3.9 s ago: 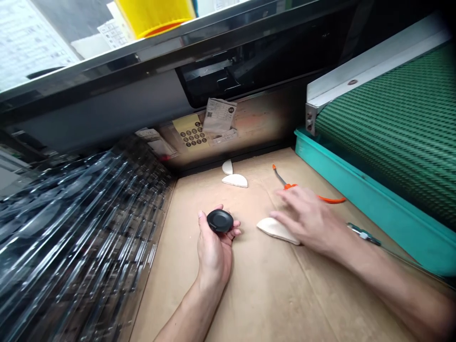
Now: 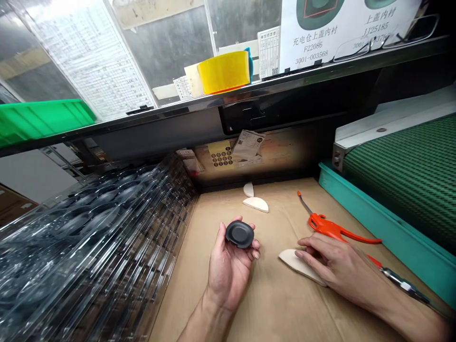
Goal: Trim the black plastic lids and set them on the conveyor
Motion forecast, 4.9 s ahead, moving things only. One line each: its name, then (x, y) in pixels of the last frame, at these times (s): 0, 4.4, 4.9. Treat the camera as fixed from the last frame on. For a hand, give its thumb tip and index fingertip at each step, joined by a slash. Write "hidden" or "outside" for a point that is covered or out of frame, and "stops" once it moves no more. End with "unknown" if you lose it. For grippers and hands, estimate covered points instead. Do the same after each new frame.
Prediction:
right hand: (300, 252)/(299, 249) (289, 272)/(290, 247) unknown

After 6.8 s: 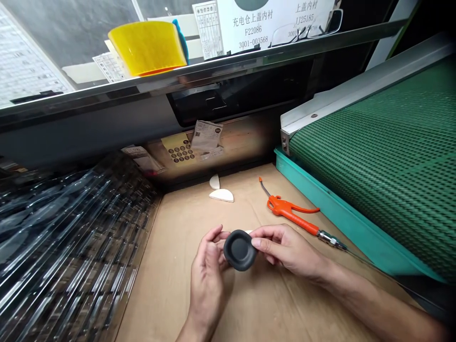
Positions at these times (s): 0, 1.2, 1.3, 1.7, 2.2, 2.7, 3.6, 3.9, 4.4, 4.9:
black plastic lid: (240, 250) (227, 256) (227, 257) (229, 261) (233, 262) (233, 264) (229, 260) (232, 260) (227, 257) (232, 257)
white half-moon pad: hidden (255, 230) (250, 239) (247, 264) (248, 249) (249, 243) (238, 266) (244, 247) (242, 264) (249, 245)
left hand: (215, 243)/(223, 229) (213, 237)/(243, 246) (216, 238)/(244, 253) (221, 240)/(242, 264) (225, 240)/(246, 264) (225, 241)/(249, 267) (207, 239)/(241, 257) (211, 240)/(243, 270) (209, 238)/(237, 242) (219, 239)/(241, 270)
right hand: (249, 242)/(245, 246) (259, 238)/(249, 223) (255, 245)/(245, 228) (252, 272)/(234, 254) (256, 257)/(240, 247) (254, 253)/(240, 236) (244, 274)/(228, 257) (248, 252)/(239, 236) (246, 272)/(233, 258) (251, 250)/(241, 237)

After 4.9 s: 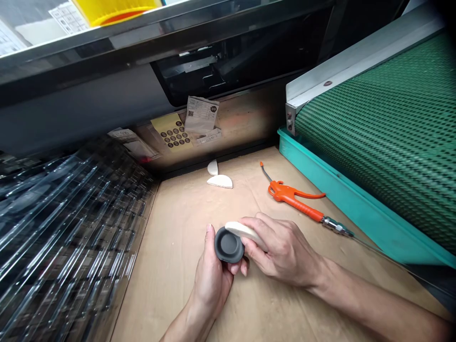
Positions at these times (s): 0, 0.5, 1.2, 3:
black plastic lid: (229, 244) (229, 243) (229, 242) (178, 227)
white half-moon pad: (245, 233) (249, 226) (252, 251) (246, 219)
left hand: (214, 226)/(237, 258) (214, 224)/(241, 247) (213, 223)/(240, 227) (170, 216)/(178, 212)
right hand: (247, 239)/(237, 225) (251, 234)/(239, 221) (252, 253)/(235, 247) unknown

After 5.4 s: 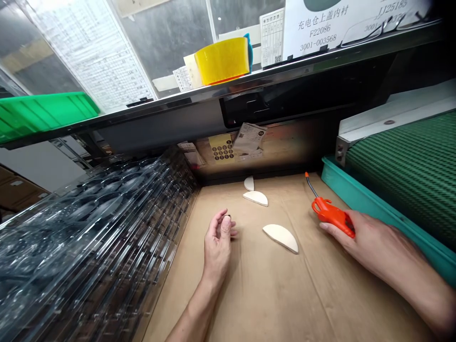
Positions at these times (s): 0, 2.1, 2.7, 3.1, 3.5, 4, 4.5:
black plastic lid: (228, 219) (233, 229) (234, 235) (230, 231) (227, 229) (243, 241) (252, 247)
white half-moon pad: (281, 237) (281, 237) (281, 237) (281, 237) (281, 237) (284, 233) (283, 253)
orange air blow gun: (333, 216) (324, 227) stops
left hand: (226, 217)/(227, 211) (218, 225)/(229, 212) (220, 221)/(244, 220) (217, 219)/(240, 220) (217, 219)/(237, 219) (235, 228)/(253, 233) (245, 233)/(265, 243)

